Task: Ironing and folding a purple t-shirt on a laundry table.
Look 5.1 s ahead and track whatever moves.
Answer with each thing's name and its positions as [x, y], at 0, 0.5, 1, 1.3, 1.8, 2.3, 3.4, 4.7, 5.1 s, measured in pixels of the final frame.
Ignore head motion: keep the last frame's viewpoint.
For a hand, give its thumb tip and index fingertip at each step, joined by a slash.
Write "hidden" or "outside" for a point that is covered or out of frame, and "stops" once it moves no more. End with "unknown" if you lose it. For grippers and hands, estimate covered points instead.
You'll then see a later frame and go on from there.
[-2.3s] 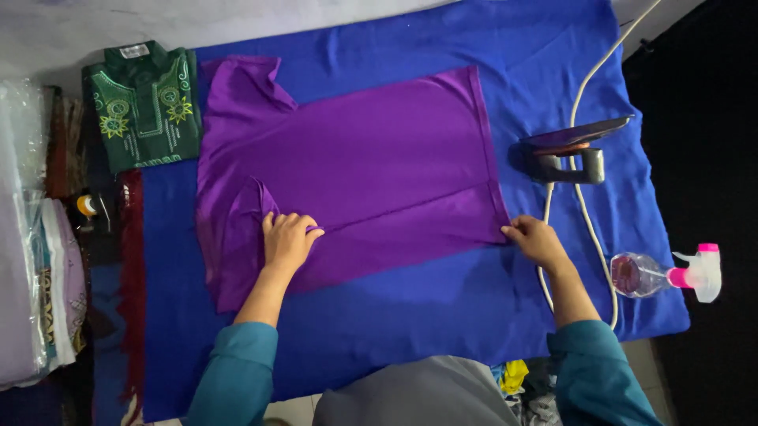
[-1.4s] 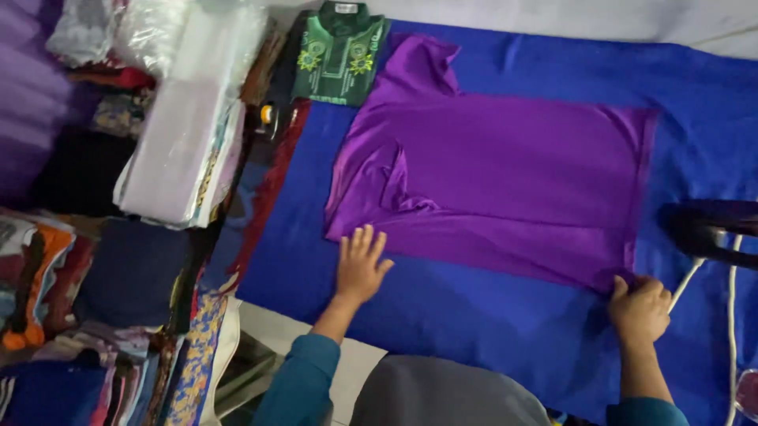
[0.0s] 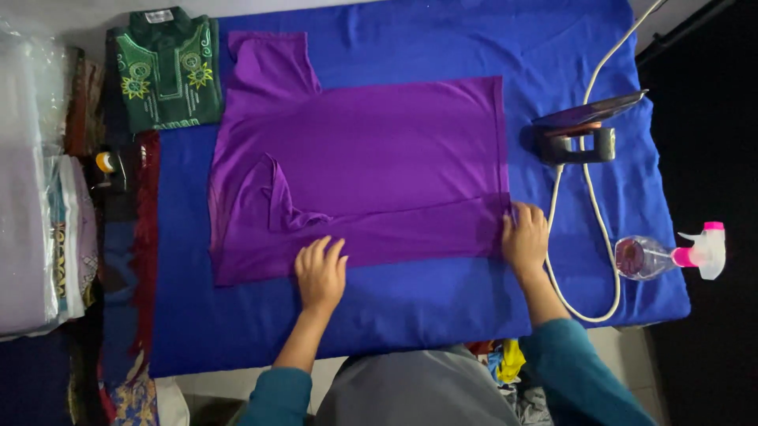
purple t-shirt: [359, 178] [362, 176] [368, 175] [386, 170] [366, 177] [359, 164] [361, 161] [351, 171] [354, 167]
left hand: [344, 257]/[337, 241] [377, 232]/[372, 209] [384, 273]/[371, 241] [292, 275]/[266, 252] [271, 258]/[260, 245] [274, 158]/[259, 140] [251, 263]/[248, 253] [233, 264]/[214, 251] [234, 263]/[215, 252]
right hand: [506, 217]/[516, 203] [503, 196]/[512, 192] [465, 227]/[470, 208] [468, 219]/[476, 206] [308, 228]/[303, 212] [317, 170]/[329, 150] [320, 244]/[316, 232] [489, 207]/[499, 190] [494, 201]/[508, 196]

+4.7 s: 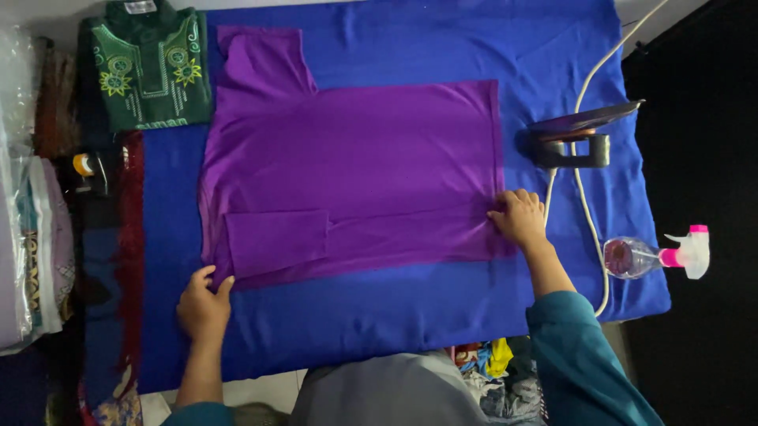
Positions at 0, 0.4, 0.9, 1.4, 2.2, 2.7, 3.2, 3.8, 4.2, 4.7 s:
purple t-shirt: [352, 178] [358, 175] [376, 176] [372, 183] [368, 183] [373, 187] [370, 182] [366, 186] [371, 180] [371, 180]
left hand: [230, 279]/[210, 267] [232, 277]/[209, 267] [244, 274]/[226, 267] [242, 275]/[237, 280] [243, 284]/[232, 276] [361, 282]/[364, 265] [370, 282]/[368, 262] [330, 258]/[305, 228] [322, 249]/[296, 222] [315, 246]/[286, 218]
right hand: [491, 213]/[500, 196] [496, 208]/[509, 202] [515, 239]/[520, 240] [517, 243]/[516, 245] [516, 244]/[524, 246] [413, 266]/[415, 255] [406, 259]/[401, 246] [460, 241]/[463, 221] [442, 241]/[445, 219] [467, 218]/[474, 198]

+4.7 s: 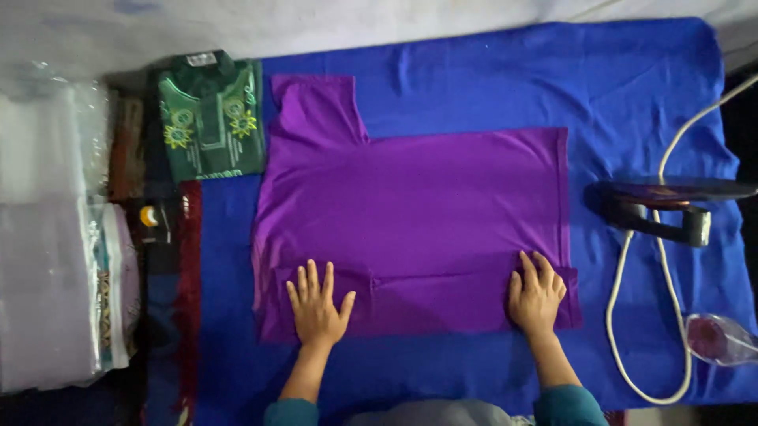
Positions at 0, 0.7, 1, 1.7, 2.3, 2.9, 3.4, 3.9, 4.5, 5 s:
corded clothes iron: [661, 209] [673, 198] [551, 271] [542, 315] [447, 327] [316, 331] [354, 330] [457, 332] [532, 305] [517, 303]
left hand: [353, 292]/[327, 262] [352, 293]/[325, 268] [347, 303]/[322, 276] [342, 307]/[318, 279] [324, 318]/[300, 294] [270, 324]/[262, 320] [271, 320]/[257, 310] [349, 297]/[325, 273] [344, 296]/[321, 272] [343, 296]/[321, 273]
right hand: [514, 274]/[524, 253] [680, 199]/[696, 197] [556, 260]/[583, 263] [540, 285]/[563, 293] [458, 323]/[467, 307] [317, 337]/[331, 319] [349, 337]/[364, 322] [455, 333]/[473, 322] [519, 283]/[547, 288] [518, 299]/[535, 284]

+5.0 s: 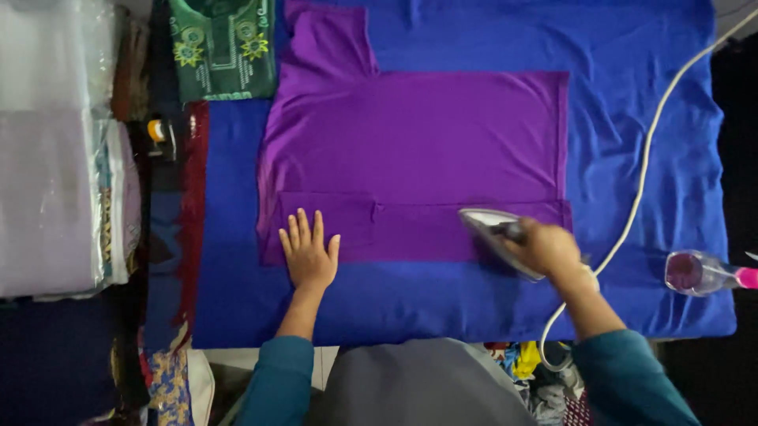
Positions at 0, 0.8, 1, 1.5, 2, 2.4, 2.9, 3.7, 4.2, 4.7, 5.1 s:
purple t-shirt: [415, 166] [415, 166] [415, 166] [415, 166] [415, 166] [415, 166] [415, 166] [415, 166] [415, 166] [415, 166] [405, 138]
corded clothes iron: [507, 239] [386, 265] [340, 266] [366, 268] [429, 250] [539, 243] [645, 152] [624, 166] stops
left hand: [337, 236]/[316, 211] [264, 261]/[239, 245] [246, 258]/[237, 242] [276, 251]/[243, 235] [344, 243]/[317, 217] [343, 246]/[317, 220] [341, 248]/[316, 222] [339, 241]/[313, 215] [336, 205]/[322, 183] [345, 78]/[345, 56] [351, 49]/[336, 0]
right hand: [506, 241]/[522, 228] [373, 281]/[387, 266] [317, 281]/[335, 267] [347, 283]/[363, 269] [415, 251]/[438, 247] [540, 223]/[565, 235] [660, 164]/[660, 164] [493, 230]/[505, 234] [490, 195]/[500, 196] [492, 99]/[492, 77] [493, 88]/[490, 72]

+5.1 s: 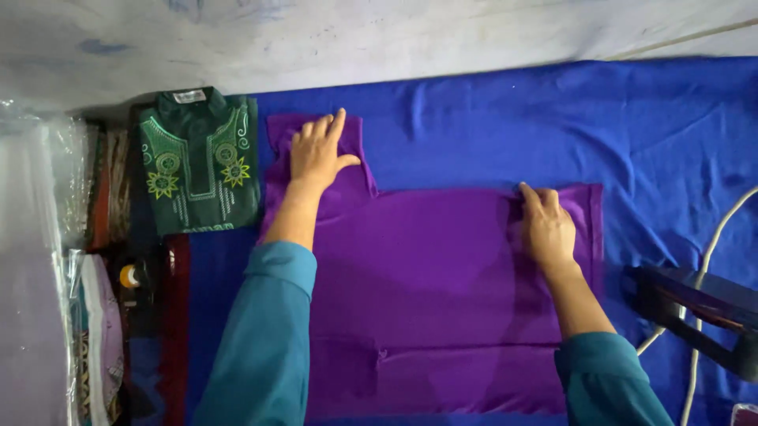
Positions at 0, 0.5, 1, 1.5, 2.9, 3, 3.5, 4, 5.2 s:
purple t-shirt: [426, 296] [427, 307] [431, 312] [423, 346] [411, 367] [406, 374] [434, 361] [426, 383] [426, 383]
corded clothes iron: [699, 310] [699, 310] [699, 310] [699, 310] [699, 310] [699, 310] [699, 310] [699, 310] [495, 320]
left hand: [358, 161]/[341, 111] [330, 187]/[319, 154] [314, 217]/[308, 198] [302, 342]/[309, 324] [323, 351]/[314, 338] [348, 331]/[345, 311] [332, 295]/[308, 269] [354, 316]/[331, 289] [349, 322]/[327, 292]
right hand: [527, 205]/[523, 187] [549, 213]/[544, 198] [563, 212]/[561, 206] [571, 306]/[573, 294] [510, 326]/[514, 303] [439, 324]/[446, 298] [548, 294]/[568, 273] [604, 315]/[638, 319] [470, 307]/[499, 305]

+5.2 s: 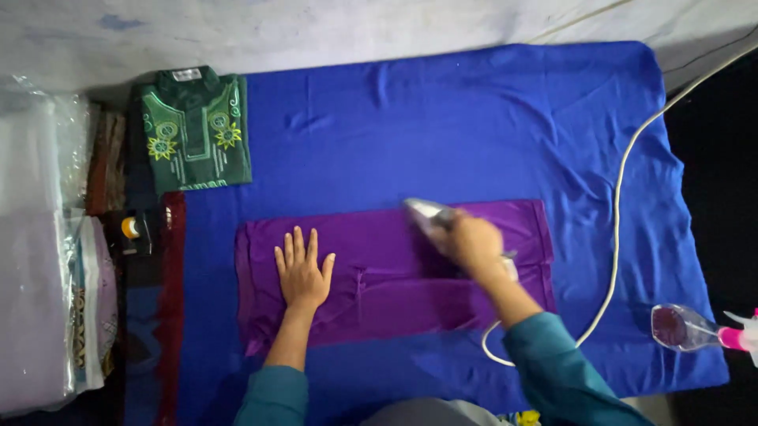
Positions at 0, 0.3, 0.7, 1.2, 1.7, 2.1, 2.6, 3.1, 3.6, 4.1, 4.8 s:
corded clothes iron: [452, 234] [527, 226] [437, 238] [309, 234] [304, 228] [340, 226] [503, 227] [464, 227] [296, 232] [364, 228] [548, 202]
left hand: [332, 256]/[312, 230] [331, 255]/[308, 230] [318, 263]/[289, 238] [270, 220]/[258, 210] [265, 217]/[263, 219] [276, 223]/[267, 211] [337, 243]/[317, 220] [306, 252]/[273, 231] [293, 260]/[251, 242] [283, 258]/[260, 238] [360, 261]/[343, 237]
right hand: [432, 226]/[457, 226] [521, 208]/[551, 214] [427, 236]/[447, 222] [298, 239]/[322, 224] [295, 234]/[317, 221] [327, 225]/[348, 220] [494, 216]/[517, 217] [459, 222]/[485, 209] [282, 235]/[308, 222] [348, 225]/[372, 220] [539, 188]/[562, 196]

